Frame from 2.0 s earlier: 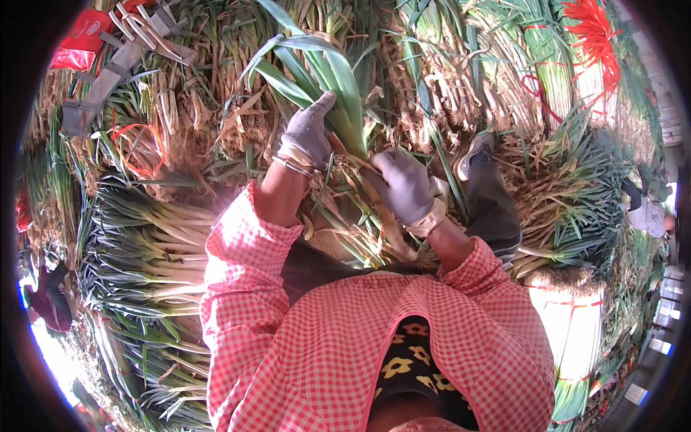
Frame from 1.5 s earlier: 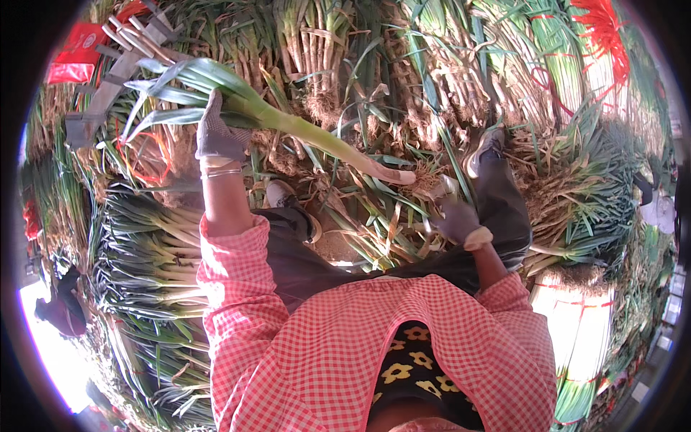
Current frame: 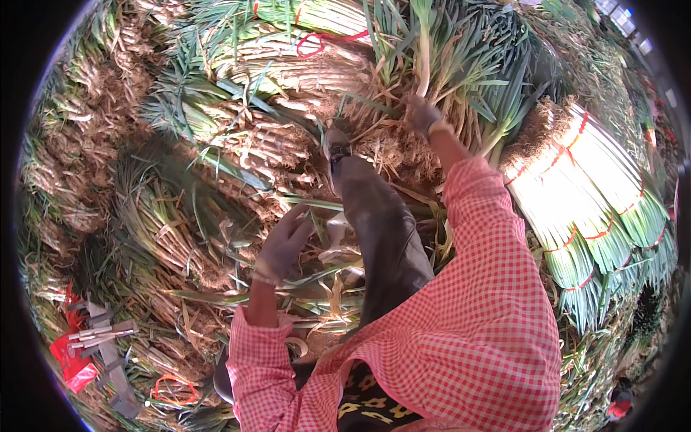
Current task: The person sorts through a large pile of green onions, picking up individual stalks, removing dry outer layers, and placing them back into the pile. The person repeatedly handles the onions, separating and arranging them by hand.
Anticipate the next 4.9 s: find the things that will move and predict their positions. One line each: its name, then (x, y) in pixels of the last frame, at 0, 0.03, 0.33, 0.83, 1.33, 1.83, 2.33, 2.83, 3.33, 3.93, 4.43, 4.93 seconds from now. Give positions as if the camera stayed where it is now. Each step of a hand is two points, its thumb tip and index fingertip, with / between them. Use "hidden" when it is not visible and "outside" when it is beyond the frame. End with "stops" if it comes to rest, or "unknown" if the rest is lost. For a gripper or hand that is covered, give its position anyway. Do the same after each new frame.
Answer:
small knife with red strap: (318, 43) (318, 43) (318, 43) (318, 43) (318, 43) (318, 43) (318, 43) (318, 43) (322, 69) (261, 331) (283, 354) (259, 333)
heap of onion leaf scraps: (329, 292) (329, 292) (329, 292) (371, 300) (350, 318) hidden hidden hidden hidden hidden hidden hidden
left hand: (310, 227)/(305, 207) (297, 233)/(291, 216) (268, 281)/(244, 264) (398, 289)/(388, 283) (303, 291)/(296, 282) (221, 353)/(218, 343) (250, 337)/(236, 321) (277, 285)/(274, 274) (272, 281)/(271, 268) (267, 258)/(298, 250) (263, 307)/(249, 288) (306, 388)/(288, 368)
right hand: (404, 122)/(401, 121) (402, 136)/(402, 131) (323, 193)/(323, 185) (360, 268)/(351, 236) (338, 254)/(331, 226) (324, 248)/(320, 224) (417, 209)/(424, 201) (328, 67)/(315, 57) (296, 106)/(298, 104) (305, 387)/(290, 384) (299, 284)/(306, 309) (196, 301)/(190, 299)

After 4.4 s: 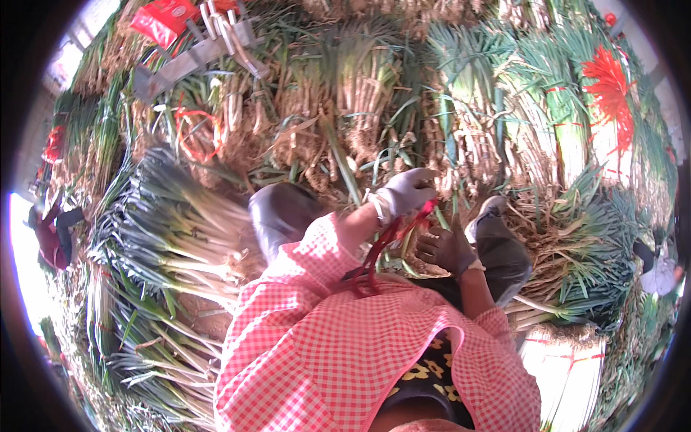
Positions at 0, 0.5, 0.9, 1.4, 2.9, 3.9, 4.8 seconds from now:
small knife with red strap: (397, 227) (408, 198) (363, 196) (353, 204) (396, 161) (393, 117) (396, 81)
left hand: (435, 194)/(435, 177) (377, 261)/(386, 237) (300, 165)/(303, 146) (325, 173)/(325, 164) (378, 125)/(379, 126) (366, 129)/(367, 128) (326, 92)/(324, 81)
right hand: (453, 215)/(426, 231) (405, 133)/(396, 126) (358, 159)/(339, 149) (347, 170)/(340, 165) (387, 135)/(390, 145) (403, 97)/(403, 101) (390, 47)/(394, 49)

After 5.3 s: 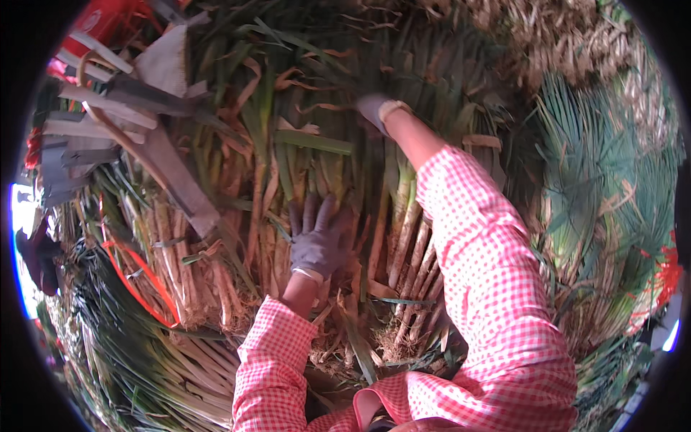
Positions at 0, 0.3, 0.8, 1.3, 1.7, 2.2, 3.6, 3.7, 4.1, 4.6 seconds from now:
small knife with red strap: (431, 154) (399, 134) (492, 204) (439, 197) (425, 312) (402, 311) (493, 307) (494, 305) (498, 294) (532, 306)
left hand: (349, 233)/(348, 205) (348, 233)/(349, 205) (347, 232)/(347, 206) (348, 231)/(342, 200) (314, 317)/(298, 272) (309, 313)/(297, 270) (300, 313)/(291, 271) (299, 312)/(292, 271) (299, 311)/(291, 271) (467, 239)/(463, 198)
right hand: (351, 103)/(350, 112) (379, 80)/(375, 86) (352, 92)/(350, 95) (443, 206)/(438, 214) (345, 325)/(347, 335) (327, 303)/(328, 304) (498, 325)/(496, 327) (500, 326)/(497, 329) (502, 309)/(501, 310) (555, 232)/(553, 240)

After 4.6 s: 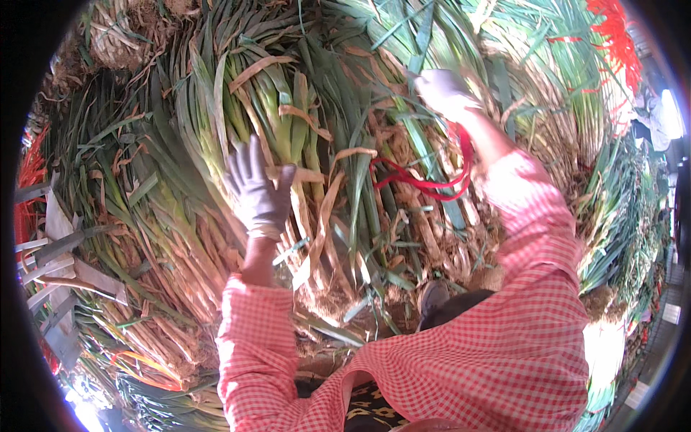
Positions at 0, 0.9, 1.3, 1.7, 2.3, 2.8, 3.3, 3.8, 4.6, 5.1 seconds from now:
small knife with red strap: (459, 173) (441, 93) (423, 136) (418, 106) (493, 235) (488, 229) (491, 229) (490, 228) (444, 243) (471, 170)
left hand: (292, 164)/(254, 136) (295, 167)/(264, 148) (300, 167)/(267, 148) (298, 162)/(266, 144) (383, 239)/(376, 221) (342, 262)/(341, 251) (340, 264)/(341, 250) (340, 263)/(344, 249) (348, 261)/(348, 248) (350, 264)/(350, 249)
right hand: (419, 81)/(428, 91) (423, 4)/(426, 13) (399, 7)/(402, 11) (454, 6)/(456, 5) (512, 193)/(515, 198) (493, 145)/(494, 146) (514, 185)/(517, 189) (501, 179)/(505, 180) (395, 233)/(401, 233) (473, 109)/(460, 119)

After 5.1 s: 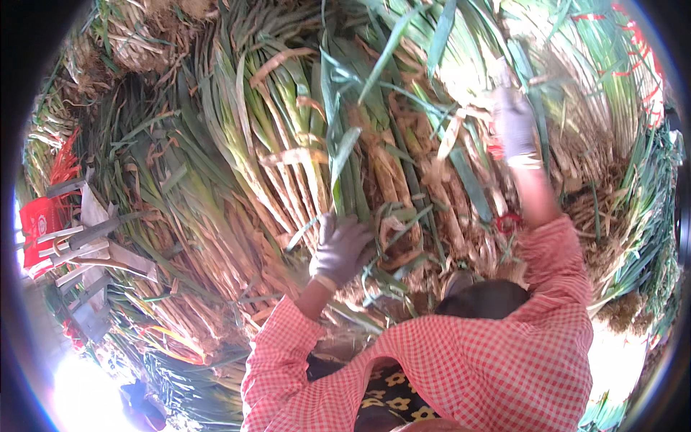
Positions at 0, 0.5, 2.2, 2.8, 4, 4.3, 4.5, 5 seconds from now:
small knife with red strap: (498, 157) (386, 74) (109, 294) (137, 321) stops
bunch of unpeeled green onions: hidden hidden hidden hidden (257, 417) (254, 306) (274, 336) (392, 247)
left hand: (370, 250)/(371, 235) (287, 149)/(270, 127) (118, 345)/(116, 353) (294, 404)/(273, 374) outside/(277, 429) outside/(317, 427) outside outside
right hand: (492, 91)/(480, 101) (336, 41)/(353, 51) (121, 297)/(129, 279) (421, 313)/(420, 297) (333, 277)/(361, 232) (338, 265)/(364, 217) (366, 263)/(394, 188) (455, 275)/(462, 250)

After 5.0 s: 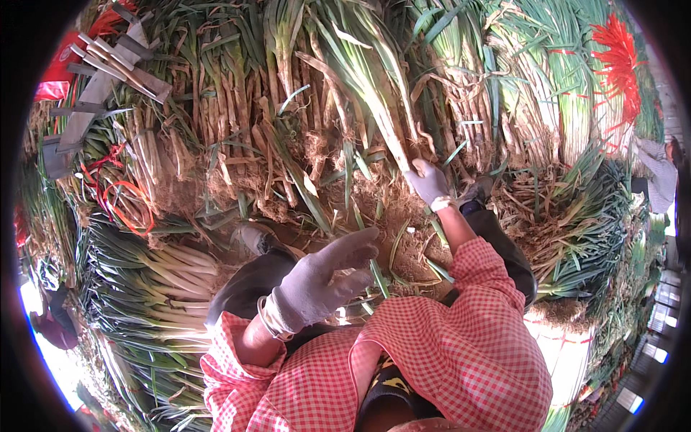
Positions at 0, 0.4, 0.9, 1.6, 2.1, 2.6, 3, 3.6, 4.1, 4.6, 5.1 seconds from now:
thin green onion with dry skin: hidden (402, 90) (396, 114) (373, 165) (535, 197) (584, 210) hidden hidden hidden hidden hidden
thick green onion with dry leaf: (335, 92) (335, 92) (335, 92) (335, 92) (335, 92) (335, 92) (335, 92) (347, 106) (395, 239) (370, 248) (243, 202)
left hand: (369, 277)/(369, 232) (362, 260)/(358, 221) (397, 274)/(395, 247) (366, 219)/(356, 205) (612, 157)/(585, 124) (306, 142)/(288, 112) (319, 203)/(308, 178) (345, 225)/(341, 198) (368, 151)/(369, 121) (360, 181)/(371, 164) (186, 160)/(208, 136)
right hand: (407, 173)/(416, 160) (405, 116)/(411, 115) (402, 173)/(404, 171) (392, 296)/(385, 291) (487, 307)/(481, 284) (560, 225)/(565, 228) (350, 143)/(362, 129) (386, 215)/(383, 220) (440, 313)/(446, 309) (377, 231)/(373, 232) (426, 261)/(431, 256)

